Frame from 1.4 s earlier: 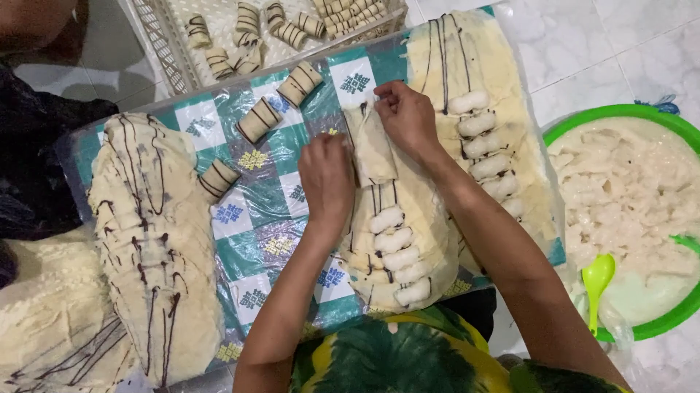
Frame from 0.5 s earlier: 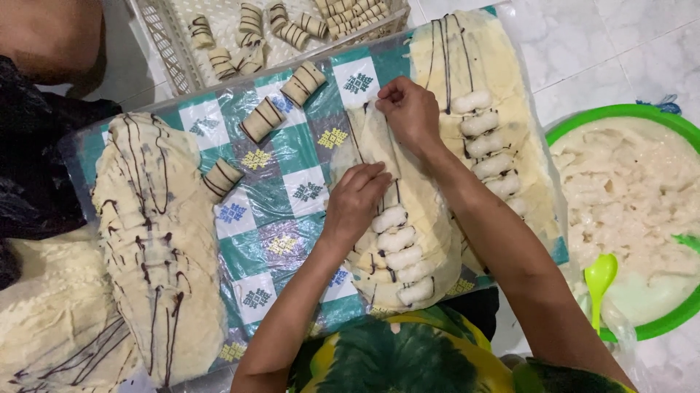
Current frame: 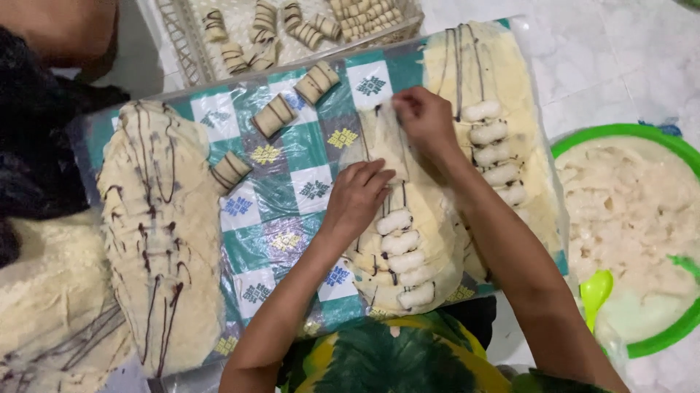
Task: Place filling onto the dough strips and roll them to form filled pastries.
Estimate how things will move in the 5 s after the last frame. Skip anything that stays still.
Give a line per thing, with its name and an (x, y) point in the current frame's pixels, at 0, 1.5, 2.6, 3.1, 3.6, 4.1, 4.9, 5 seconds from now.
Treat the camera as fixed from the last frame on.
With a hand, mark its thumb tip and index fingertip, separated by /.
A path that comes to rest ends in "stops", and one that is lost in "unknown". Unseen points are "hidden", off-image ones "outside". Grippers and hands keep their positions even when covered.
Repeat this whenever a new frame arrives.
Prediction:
chocolate-striped filled pastry: (384, 144) (364, 87) stops
chocolate-striped filled pastry: (395, 222) (395, 222) (397, 219) (399, 194) (387, 196) (400, 192) (389, 170) (390, 172)
left hand: (389, 188)/(393, 171) (388, 162)/(387, 140) (379, 228)/(379, 228) (406, 218)/(397, 182) (361, 200)/(352, 221) (401, 214)/(395, 207) (389, 208)/(391, 199) (392, 211)/(391, 197)
right hand: (392, 104)/(394, 99) (422, 230)/(415, 221) (420, 221)/(420, 216) (415, 198)/(407, 186) (438, 196)/(448, 199) (413, 197)/(418, 193) (398, 144)/(398, 138) (400, 141)/(399, 135)

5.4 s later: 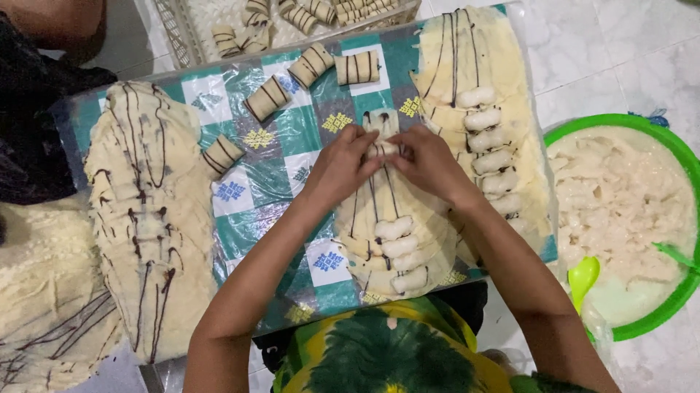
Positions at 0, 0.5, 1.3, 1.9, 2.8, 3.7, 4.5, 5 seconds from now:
chocolate-striped filled pastry: (382, 147) (395, 115) (308, 122) stops
chocolate-striped filled pastry: (394, 227) (394, 227) (393, 228) (394, 205) (394, 199) (384, 180) (390, 190) (382, 149)
left hand: (381, 161)/(377, 134) (399, 132)/(405, 96) (375, 238)/(368, 242) (397, 226)/(392, 191) (367, 203)/(361, 205) (390, 211)/(393, 202) (383, 214)/(380, 199) (376, 160)/(365, 124)
right hand: (389, 163)/(389, 145) (403, 105)/(406, 89) (420, 233)/(421, 227) (405, 191)/(410, 186) (421, 199)/(436, 200) (390, 149)/(392, 136) (394, 211)/(393, 186) (391, 164)/(393, 143)

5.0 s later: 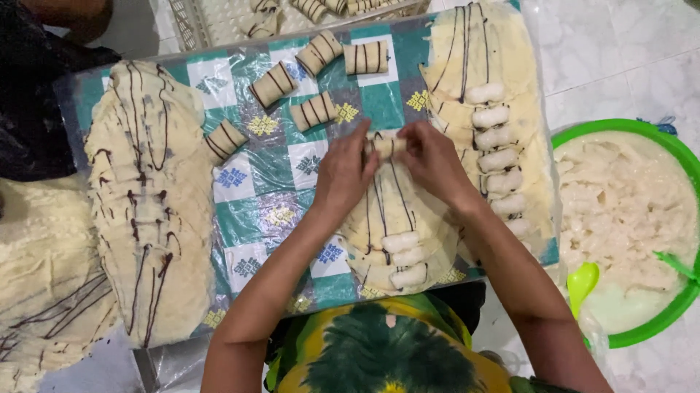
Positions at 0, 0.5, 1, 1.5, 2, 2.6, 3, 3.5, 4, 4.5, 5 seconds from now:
chocolate-striped filled pastry: (386, 144) (375, 90) (369, 92) stops
chocolate-striped filled pastry: (400, 241) (400, 241) (400, 241) (405, 218) (394, 219) (401, 204) (396, 200) (390, 193) (396, 211) (393, 175) (388, 137)
left hand: (379, 155)/(371, 118) (353, 118)/(391, 82) (383, 252)/(373, 259) (406, 246)/(402, 212) (404, 247)/(376, 211) (399, 222)/(396, 224) (397, 224)/(405, 206) (400, 229)/(402, 219) (394, 229)/(393, 210) (387, 186)/(381, 153) (383, 147)/(394, 123)
right hand: (394, 160)/(397, 139) (440, 177)/(434, 171) (423, 243)/(423, 236) (413, 205)/(420, 199) (408, 238)/(409, 208) (432, 212)/(441, 212) (400, 234)/(402, 225) (398, 161)/(397, 154) (396, 234)/(399, 202) (398, 203)/(402, 167) (426, 168)/(426, 161)

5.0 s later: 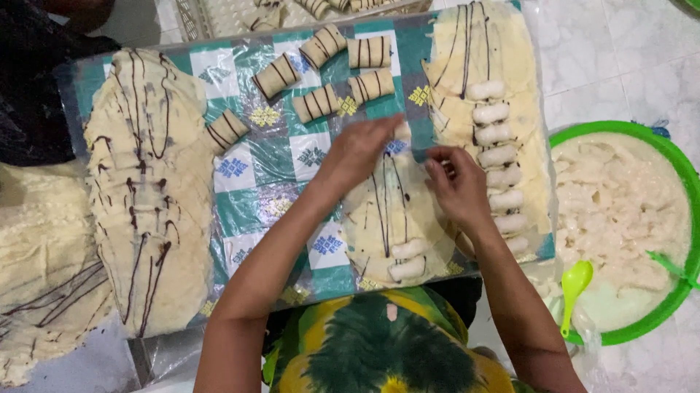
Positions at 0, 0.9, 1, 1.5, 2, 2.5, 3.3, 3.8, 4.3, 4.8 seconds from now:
chocolate-striped filled pastry: (392, 131) (386, 118) stops
chocolate-striped filled pastry: (408, 249) (410, 249) (409, 252) (411, 252) (409, 250) (401, 229) (401, 225) (399, 224) (404, 208) (398, 198)
left hand: (386, 141)/(398, 117) (393, 260)/(387, 261) (394, 261)/(388, 262) (396, 257)/(389, 260) (390, 259)/(386, 259) (389, 251)/(389, 249) (402, 263)/(382, 221) (367, 234)/(357, 247) (404, 240)/(407, 231) (405, 232)/(407, 223)
right hand: (429, 161)/(429, 154) (435, 251)/(435, 247) (433, 250)/(434, 246) (430, 253)/(435, 248) (424, 249)/(432, 243) (417, 226)/(422, 214) (419, 260)/(423, 225) (436, 227)/(450, 233) (431, 226)/(440, 224) (428, 177)/(427, 181)

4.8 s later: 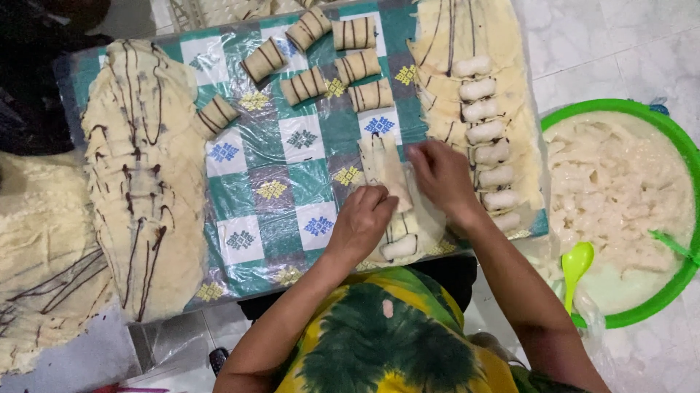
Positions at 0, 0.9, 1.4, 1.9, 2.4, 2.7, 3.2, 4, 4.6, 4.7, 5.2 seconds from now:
chocolate-striped filled pastry: (385, 175) (383, 170) (371, 141) (321, 131) stops
chocolate-striped filled pastry: (399, 248) (399, 248) (399, 248) (399, 248) (396, 243) (401, 222) (398, 222) (393, 203) (391, 195) (394, 193) (400, 202)
left hand: (392, 208)/(394, 199) (378, 190)/(381, 141) (356, 132)/(351, 103) (335, 158)/(329, 119) (394, 262)/(380, 255) (415, 255)/(405, 216) (364, 240)/(348, 240) (394, 249)/(393, 237) (423, 234)/(428, 220) (432, 232)/(444, 212) (399, 241)/(403, 227)
right hand: (412, 150)/(412, 156) (389, 171)/(385, 154) (380, 137)/(384, 118) (426, 235)/(427, 222) (410, 243)/(413, 238) (411, 219)/(413, 208) (442, 233)/(446, 205) (396, 244)/(397, 235) (408, 170)/(407, 161) (455, 158)/(451, 148) (407, 239)/(404, 226)

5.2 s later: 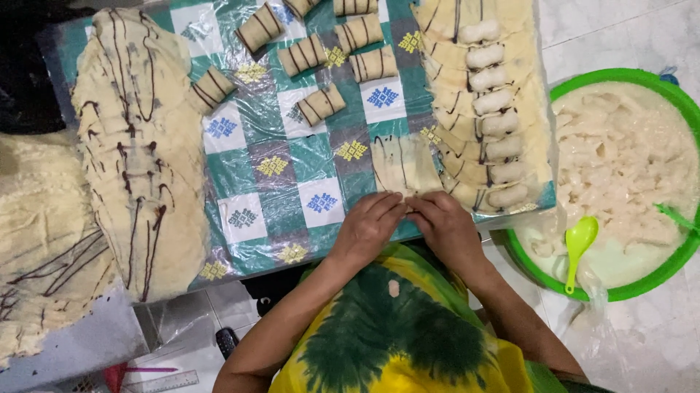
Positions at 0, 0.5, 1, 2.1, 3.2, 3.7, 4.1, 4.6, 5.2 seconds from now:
chocolate-striped filled pastry: (402, 178) (406, 177) (406, 179) (395, 175) (393, 175) (395, 176) (399, 191) (392, 155) (358, 96)
left hand: (402, 217)/(406, 203) (401, 218)/(405, 203) (402, 216)/(403, 197) (396, 194)/(394, 183) (404, 221)/(407, 209) (397, 217)/(398, 205) (398, 209)/(396, 192) (389, 168)/(378, 134) (362, 113)/(359, 73)
right hand: (410, 214)/(407, 202) (490, 195)/(488, 189) (479, 244)/(484, 242) (413, 146)/(410, 138) (407, 138)/(406, 131) (403, 143)/(402, 139) (407, 204)/(405, 183) (396, 172)/(400, 149) (395, 78)/(387, 58)

